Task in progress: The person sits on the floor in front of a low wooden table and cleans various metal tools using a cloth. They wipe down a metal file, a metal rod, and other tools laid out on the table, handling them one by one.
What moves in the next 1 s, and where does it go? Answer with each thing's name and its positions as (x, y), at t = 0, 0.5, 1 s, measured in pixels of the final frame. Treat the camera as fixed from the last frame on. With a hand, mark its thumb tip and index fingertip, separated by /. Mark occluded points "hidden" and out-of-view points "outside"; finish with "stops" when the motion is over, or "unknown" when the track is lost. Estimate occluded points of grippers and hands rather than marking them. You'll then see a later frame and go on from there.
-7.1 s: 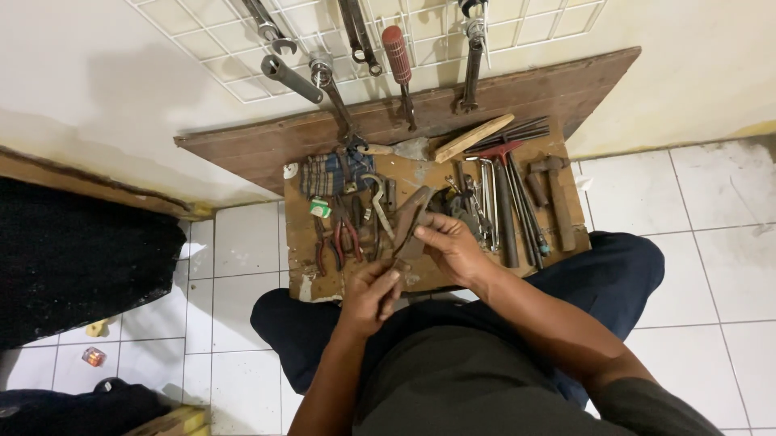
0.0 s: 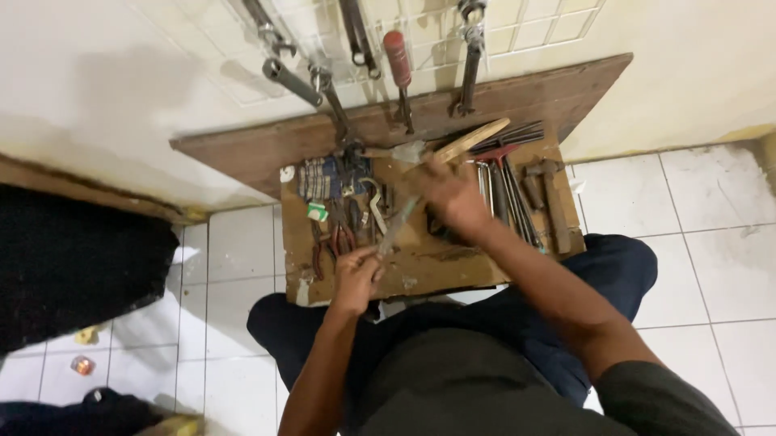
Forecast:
small brown sandpaper piece: (418, 180) (438, 222) (434, 244)
left hand: (378, 254)/(383, 244) (364, 242)/(374, 239) (361, 186)/(341, 178)
right hand: (449, 164)/(420, 165) (437, 222)/(429, 216) (427, 241)/(425, 232)

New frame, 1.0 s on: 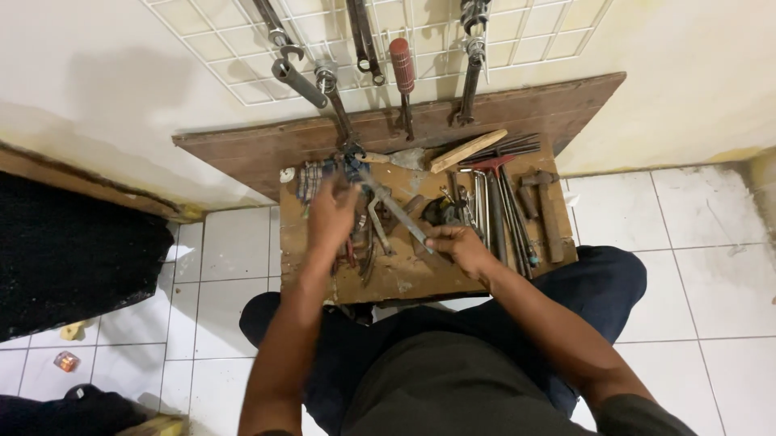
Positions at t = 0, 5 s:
small brown sandpaper piece: (434, 249) (410, 197)
left hand: (365, 188)/(345, 180) (387, 255)/(389, 249)
right hand: (427, 246)/(426, 237) (444, 187)/(413, 179)

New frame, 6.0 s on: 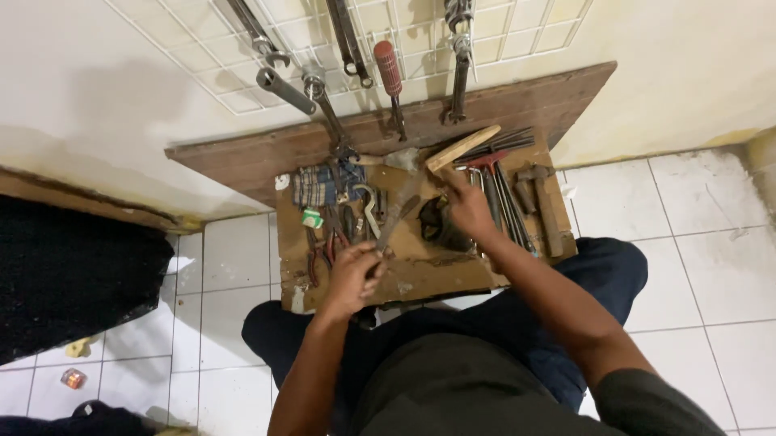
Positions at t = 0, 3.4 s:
small brown sandpaper piece: (445, 179) (407, 186)
right hand: (442, 191)/(432, 191) (422, 198)/(394, 186)

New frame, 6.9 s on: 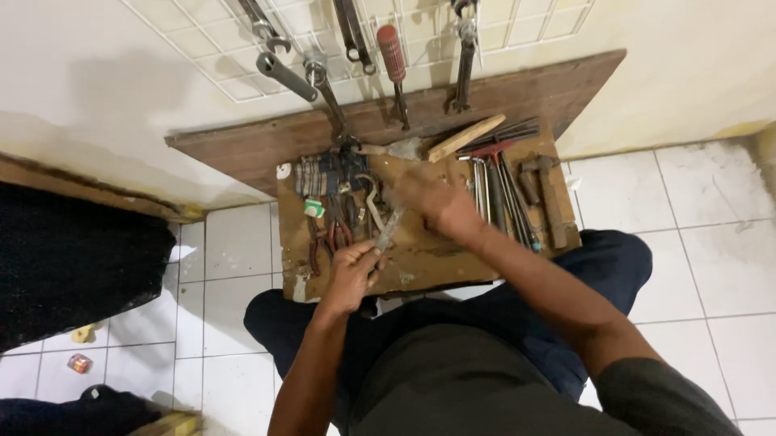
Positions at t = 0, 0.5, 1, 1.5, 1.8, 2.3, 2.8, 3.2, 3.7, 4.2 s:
flat metal file blade: (394, 219) (364, 217) (354, 218) (388, 198) (399, 186) (418, 178) (427, 186) (424, 186) (419, 198) (420, 204)
small brown sandpaper piece: (398, 194) (416, 246) (423, 247) stops
dark gray cloth with yellow patch: (438, 223) (438, 223) (436, 211) (426, 222) (425, 225) (429, 197) (436, 199) (428, 201) (435, 171) (440, 165)
left hand: (376, 254)/(383, 246) (356, 246)/(363, 239) (357, 243)/(359, 234) (401, 226)/(391, 217) (408, 222)/(398, 208) (409, 214)/(415, 213) (417, 228)/(425, 231) (410, 225)/(423, 236) (411, 222)/(421, 239) (413, 233)/(415, 239)
right hand: (413, 207)/(392, 189) (416, 254)/(405, 243) (442, 241)/(436, 208) (447, 200)/(442, 212) (433, 219)/(434, 211) (438, 202)/(431, 186) (433, 184)/(432, 189) (424, 194)/(418, 197) (427, 162)/(423, 169) (437, 152)/(435, 162)

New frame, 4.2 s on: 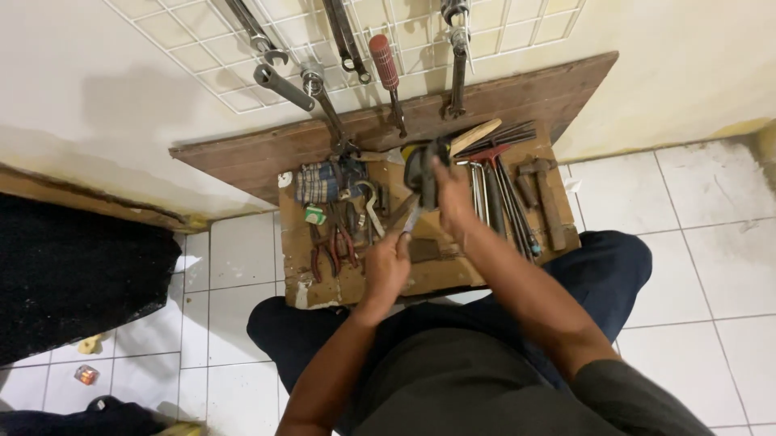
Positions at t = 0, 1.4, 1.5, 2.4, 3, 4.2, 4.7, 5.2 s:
flat metal file blade: (415, 208) (395, 202) (387, 198) (411, 201) (405, 206) (402, 227) (379, 255) (393, 191)
dark gray cloth with yellow patch: (424, 170) (436, 164) (421, 192) (401, 216) (401, 221) (437, 158) (405, 264) (418, 235)
left hand: (408, 236)/(410, 242) (388, 234)/(398, 238) (384, 229)/(394, 233) (398, 239)/(404, 241) (392, 236)/(393, 247) (375, 254)/(371, 273) (375, 241)/(362, 245) (396, 217)/(394, 212)
right hand: (430, 157)/(429, 167) (441, 157)/(437, 162) (425, 189)/(426, 185) (405, 201)/(406, 197) (410, 222)/(410, 221) (441, 158)/(439, 164) (414, 283)/(415, 272) (414, 242)/(412, 234)

